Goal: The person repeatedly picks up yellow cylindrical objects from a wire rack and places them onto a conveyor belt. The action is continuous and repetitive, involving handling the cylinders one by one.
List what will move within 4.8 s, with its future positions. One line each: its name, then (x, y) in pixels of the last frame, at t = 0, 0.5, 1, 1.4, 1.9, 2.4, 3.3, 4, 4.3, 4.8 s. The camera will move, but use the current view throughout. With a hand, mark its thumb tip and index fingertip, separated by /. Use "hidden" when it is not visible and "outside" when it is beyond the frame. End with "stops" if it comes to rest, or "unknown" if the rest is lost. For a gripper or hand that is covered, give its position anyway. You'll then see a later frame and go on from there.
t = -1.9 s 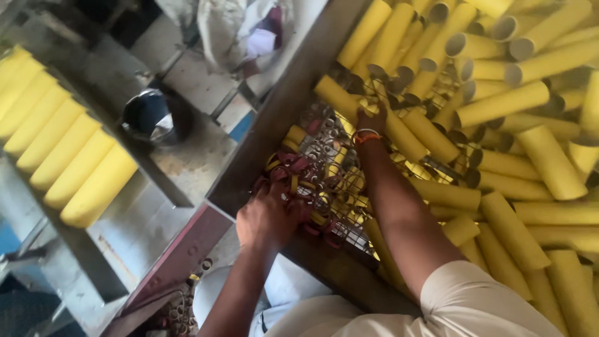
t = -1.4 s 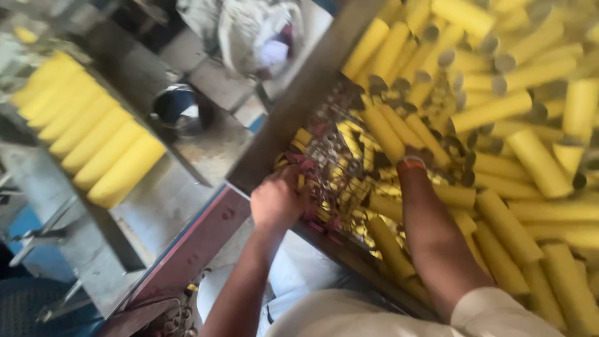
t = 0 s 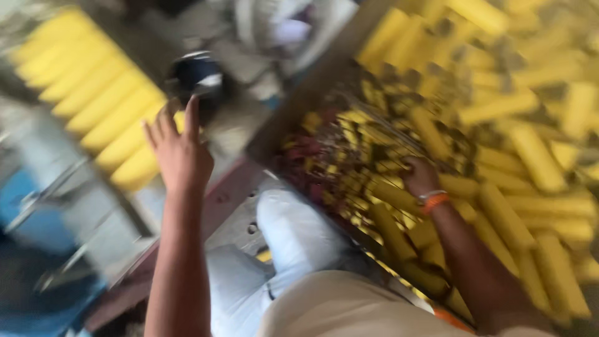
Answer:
pair of yellow paper tubes: hidden hidden hidden (392, 206) (368, 133) (161, 145) (120, 126) stops
pair of yellow paper tubes: hidden hidden hidden hidden hidden hidden hidden hidden (303, 104) (168, 156)
left hand: (202, 135)/(193, 99) (318, 167)/(314, 146) (322, 170)/(316, 150) (324, 164)/(322, 148) (330, 180)/(307, 133) (192, 178)/(118, 129) (334, 171)/(326, 150) (329, 191)/(322, 160) (270, 206)/(204, 160) (195, 184)/(142, 143)
right hand: (399, 172)/(402, 160) (422, 137)/(440, 133) (401, 179)/(394, 164) (394, 189)/(401, 172) (404, 116)/(399, 99) (166, 134)/(156, 122) (363, 204)/(357, 193) (370, 196)/(368, 195) (359, 82)/(350, 51) (200, 123)/(199, 116)

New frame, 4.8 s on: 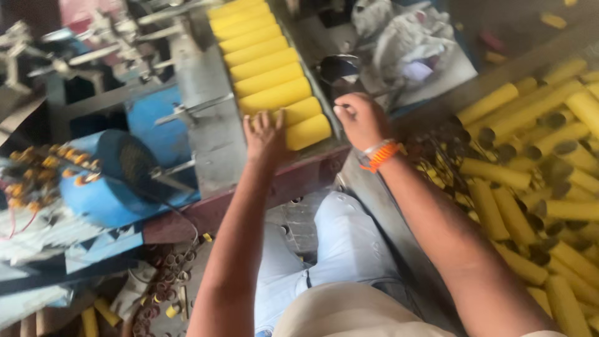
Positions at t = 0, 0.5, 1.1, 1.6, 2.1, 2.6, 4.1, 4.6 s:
pair of yellow paper tubes: (295, 124) (277, 97) stops
pair of yellow paper tubes: hidden hidden hidden (494, 209) (367, 101) (297, 140) (272, 88) (272, 88)
left hand: (297, 156)/(280, 106) (420, 193)/(427, 158) (423, 202)/(418, 190) (427, 202)/(428, 180) (367, 164)/(363, 87) (320, 169)/(304, 115) (420, 206)/(412, 190) (423, 204)/(420, 186)
right hand: (337, 109)/(338, 104) (462, 229)/(470, 224) (466, 210)/(464, 202) (503, 216)/(491, 209) (414, 93)/(413, 92) (408, 156)/(408, 150) (443, 188)/(444, 185) (482, 211)/(487, 197)

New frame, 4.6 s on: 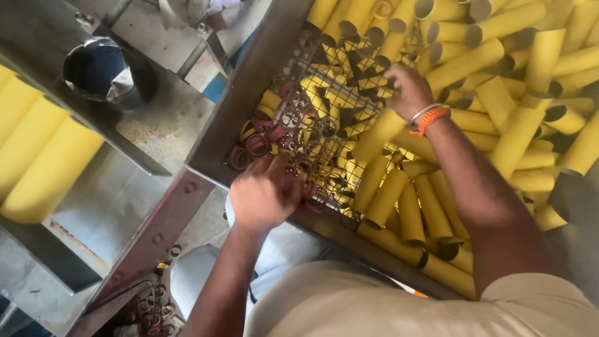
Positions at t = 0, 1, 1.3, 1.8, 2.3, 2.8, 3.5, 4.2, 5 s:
pair of yellow paper tubes: hidden (89, 187) (117, 182) (42, 173) stops
pair of yellow paper tubes: hidden hidden hidden hidden (371, 142) (359, 125) (109, 191) (40, 186) (40, 186)
left hand: (302, 175)/(288, 156) (144, 211)/(38, 167) (162, 211)/(68, 173) (303, 189)/(290, 157) (302, 185)/(292, 157) (311, 205)/(283, 154) (161, 217)/(75, 179) (308, 193)/(296, 157) (294, 189)/(287, 175)
right hand: (388, 102)/(387, 83) (88, 157)/(70, 149) (258, 122)/(255, 107) (369, 168)/(381, 153) (395, 137)/(413, 129) (395, 97)/(406, 78) (162, 151)/(149, 142) (401, 129)/(400, 122) (386, 95)/(385, 87)

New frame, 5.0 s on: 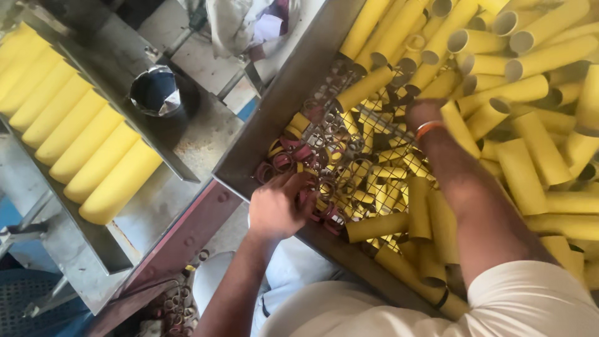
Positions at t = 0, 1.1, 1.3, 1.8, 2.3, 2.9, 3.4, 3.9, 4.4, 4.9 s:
pair of yellow paper tubes: hidden (140, 186) (145, 190) (113, 182) stops
pair of yellow paper tubes: hidden hidden hidden hidden (426, 221) (412, 193) (207, 198) (150, 197) (113, 195) (113, 195)
left hand: (313, 194)/(308, 181) (205, 192)/(109, 151) (184, 212)/(118, 168) (287, 208)/(277, 175) (338, 212)/(326, 185) (347, 219)/(327, 174) (234, 239)/(168, 224) (194, 212)/(125, 175) (264, 206)/(236, 170) (319, 207)/(310, 185)
right hand: (413, 117)/(413, 110) (169, 138)/(156, 123) (153, 165)/(150, 164) (402, 203)/(401, 191) (405, 190)/(414, 177) (432, 172)/(431, 158) (261, 139)/(252, 108) (159, 172)/(153, 169) (411, 165)/(412, 157) (370, 178)/(370, 163)

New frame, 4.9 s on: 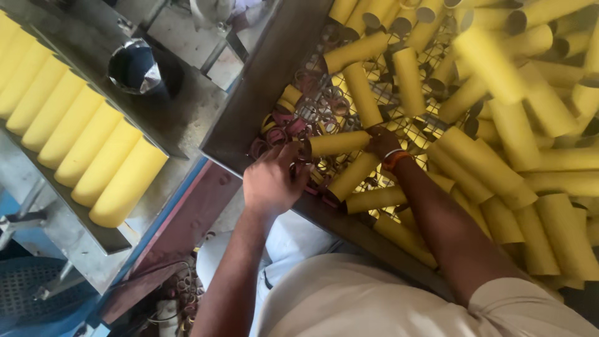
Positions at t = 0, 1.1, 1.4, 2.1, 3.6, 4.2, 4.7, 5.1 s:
pair of yellow paper tubes: (346, 157) (149, 185) (162, 186) (128, 181) (86, 158) stops
pair of yellow paper tubes: hidden hidden hidden hidden (378, 98) (204, 178) (138, 193) (120, 186)
left hand: (308, 168)/(297, 146) (210, 211)/(127, 185) (212, 206)/(134, 178) (177, 190)/(103, 161) (315, 184)/(298, 154) (287, 251)/(274, 236) (196, 190)/(116, 156) (207, 191)/(161, 155)
right hand: (363, 145)/(363, 131) (185, 139)/(162, 108) (190, 141)/(168, 111) (261, 101)/(254, 86) (426, 87)/(419, 79) (262, 123)/(255, 95) (175, 136)/(151, 132) (348, 113)/(346, 110)

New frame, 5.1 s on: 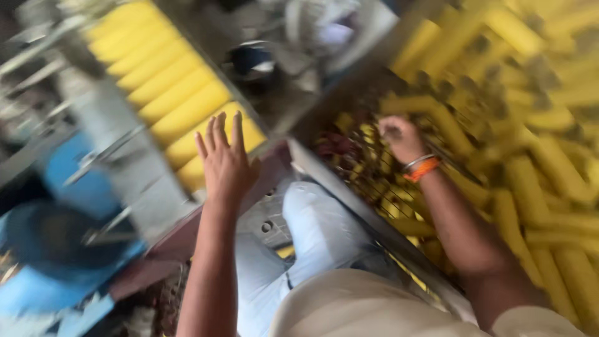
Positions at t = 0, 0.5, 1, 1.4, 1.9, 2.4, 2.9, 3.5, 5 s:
pair of yellow paper tubes: hidden hidden hidden (416, 161) (330, 94) (226, 121) (217, 142) (181, 123) (181, 123)
left hand: (261, 157)/(240, 113) (368, 171)/(364, 147) (364, 168)/(359, 147) (370, 174)/(361, 146) (332, 201)/(328, 199) (266, 168)/(219, 134) (250, 163)/(210, 116) (353, 169)/(340, 145) (297, 181)/(281, 157)
right hand: (381, 132)/(379, 129) (408, 184)/(408, 172) (410, 201)/(405, 197) (429, 141)/(424, 132) (383, 64)/(379, 46) (260, 80)/(253, 68) (365, 110)/(364, 105) (398, 194)/(396, 190) (393, 62)/(393, 34)

